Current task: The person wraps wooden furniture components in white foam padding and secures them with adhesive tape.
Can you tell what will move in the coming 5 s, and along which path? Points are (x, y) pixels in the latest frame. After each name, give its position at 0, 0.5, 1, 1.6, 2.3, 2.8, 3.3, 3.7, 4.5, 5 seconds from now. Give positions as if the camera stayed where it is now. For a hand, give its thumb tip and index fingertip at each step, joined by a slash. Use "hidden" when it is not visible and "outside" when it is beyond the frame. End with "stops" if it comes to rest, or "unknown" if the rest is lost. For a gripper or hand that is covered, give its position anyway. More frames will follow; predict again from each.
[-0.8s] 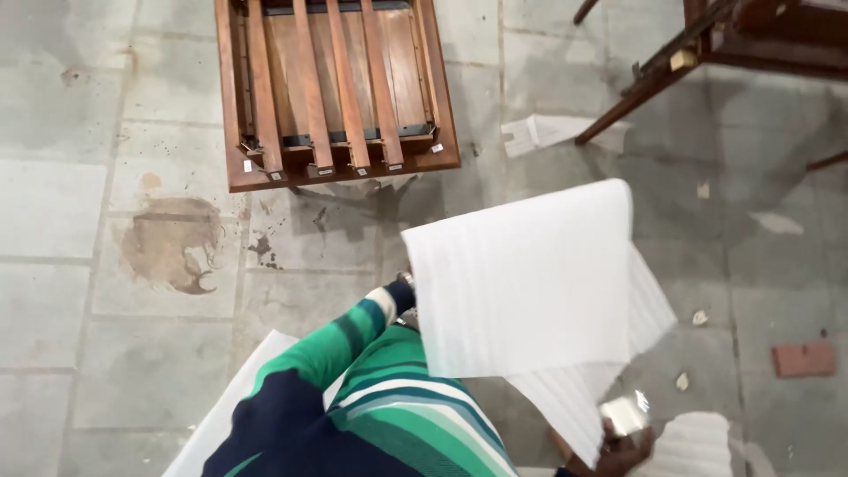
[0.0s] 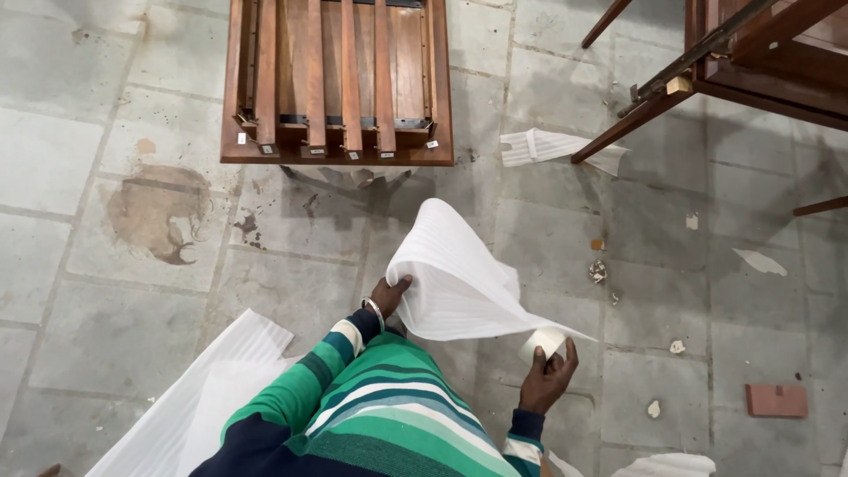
white foam sheet: (457, 278) (505, 235) (493, 174) (505, 180) (459, 213) (397, 252) (347, 221) (310, 219) (302, 283) (405, 299)
roll of clear adhesive tape: (543, 346) (561, 260) (550, 169) (523, 165) (448, 229) (387, 281) (328, 265) (291, 261) (288, 316) (386, 326)
left hand: (410, 276)/(408, 276) (447, 224)/(448, 213) (479, 192)/(473, 180) (502, 205)/(490, 199) (472, 264)/(464, 257) (396, 335)/(380, 321) (315, 335)/(323, 324) (260, 351)/(273, 343) (268, 329)/(269, 314) (352, 328)/(359, 323)
right hand: (539, 349)/(570, 339) (562, 256)/(569, 247) (546, 166)/(546, 163) (524, 182)/(511, 168) (472, 257)/(461, 243) (390, 299)/(388, 290) (330, 283)/(338, 268) (294, 276)/(309, 261) (278, 334)/(288, 307) (380, 345)/(384, 332)

